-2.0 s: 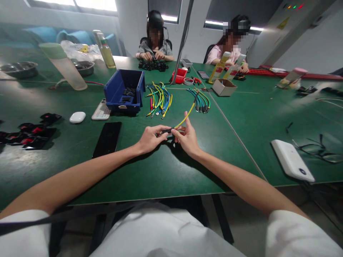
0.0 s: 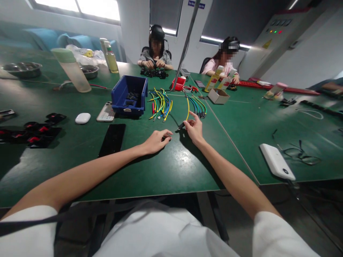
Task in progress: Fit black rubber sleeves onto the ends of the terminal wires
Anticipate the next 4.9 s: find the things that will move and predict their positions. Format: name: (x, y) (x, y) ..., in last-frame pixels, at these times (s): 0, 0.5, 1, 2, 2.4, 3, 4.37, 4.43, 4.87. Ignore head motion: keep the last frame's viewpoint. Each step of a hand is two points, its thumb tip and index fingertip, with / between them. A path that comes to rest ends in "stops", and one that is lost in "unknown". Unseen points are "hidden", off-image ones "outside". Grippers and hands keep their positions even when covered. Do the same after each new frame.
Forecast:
yellow-green wire with black sleeve: (188, 111) (187, 106) (186, 101) (193, 102) (194, 102) (196, 101) hidden hidden hidden
left hand: (170, 139)/(173, 137) (169, 140)/(173, 139) (169, 140)/(172, 140) (169, 140)/(173, 140) (169, 140)/(173, 140) (169, 140)/(173, 141) (168, 134)/(170, 133) (165, 130)/(166, 129) (133, 93)/(134, 87)
right hand: (184, 122)/(188, 112) (186, 115)/(188, 105) (187, 109)/(186, 101) (193, 112)/(192, 109) (194, 113)/(193, 111) (195, 111)/(193, 111) (181, 109)/(178, 110) (180, 109)/(178, 110) (183, 107)/(182, 109)

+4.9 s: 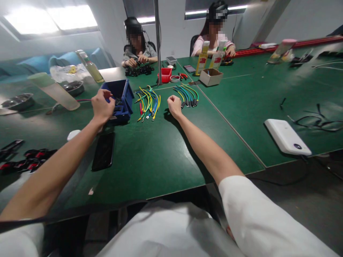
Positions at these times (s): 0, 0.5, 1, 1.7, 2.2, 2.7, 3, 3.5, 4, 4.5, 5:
black rubber sleeve: hidden hidden hidden hidden hidden (140, 116) (158, 129) (162, 134) stops
right hand: (169, 100)/(168, 102) (169, 100)/(168, 102) (168, 101)/(166, 103) (167, 102)/(166, 104) (167, 103)/(165, 104) (168, 102)/(166, 104) (167, 102)/(165, 104) (166, 102)/(165, 103) (158, 102)/(156, 103) (142, 104)/(146, 106) (144, 109)/(146, 106)

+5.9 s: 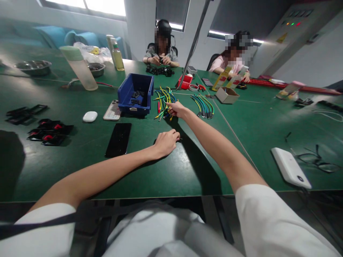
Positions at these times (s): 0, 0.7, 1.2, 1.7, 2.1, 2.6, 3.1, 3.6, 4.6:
yellow-green terminal wire: (167, 104) (164, 110) (166, 107) (168, 97) (173, 92) (182, 94) (187, 106) (191, 112) (208, 116)
black rubber sleeve: (178, 140) (179, 139) (179, 138) (180, 138) (178, 137) (178, 133) (177, 132) (175, 131) (174, 129)
left hand: (177, 139)/(178, 139) (177, 138)/(178, 139) (178, 138)/(179, 139) (178, 138)/(179, 137) (177, 137)/(179, 136) (178, 136)/(181, 135) (176, 135)/(179, 133) (175, 132)/(179, 131) (177, 130)/(177, 128)
right hand: (166, 103)/(169, 108) (166, 105)/(168, 108) (168, 103)/(170, 106) (173, 92)/(172, 95) (171, 93)/(172, 98) (176, 102)/(179, 107) (181, 114)/(183, 119) (185, 124)/(184, 127) (187, 126)/(192, 125)

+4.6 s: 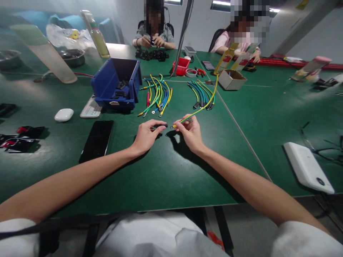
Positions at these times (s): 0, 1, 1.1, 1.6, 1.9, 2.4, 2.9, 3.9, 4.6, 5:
yellow-green terminal wire: (204, 108) (204, 118) (204, 118) (206, 119) (205, 120) stops

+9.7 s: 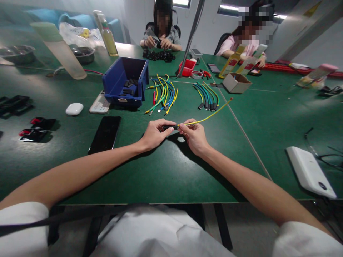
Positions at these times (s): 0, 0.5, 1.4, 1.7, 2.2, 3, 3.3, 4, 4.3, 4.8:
yellow-green terminal wire: (207, 118) (207, 118) (206, 118) (204, 118) (206, 119) (205, 118) (204, 116) (206, 103) (206, 103) (202, 105)
black rubber sleeve: (173, 127) (173, 127) (174, 127) (174, 127) (174, 128) (178, 128) (177, 130) (179, 136) stops
left hand: (174, 130)/(177, 126) (174, 130)/(177, 125) (175, 130)/(177, 126) (175, 130)/(177, 126) (176, 132)/(177, 126) (171, 134)/(177, 127) (178, 136)/(180, 133) (178, 137)/(180, 141) (179, 139)/(181, 142) (181, 140)/(178, 144)
right hand: (180, 125)/(185, 126) (179, 125)/(184, 126) (179, 125)/(183, 126) (179, 125)/(183, 126) (178, 126)/(181, 125) (183, 122)/(183, 123) (182, 125)/(183, 126) (177, 130)/(178, 126) (177, 131)/(177, 127) (175, 134)/(174, 128)

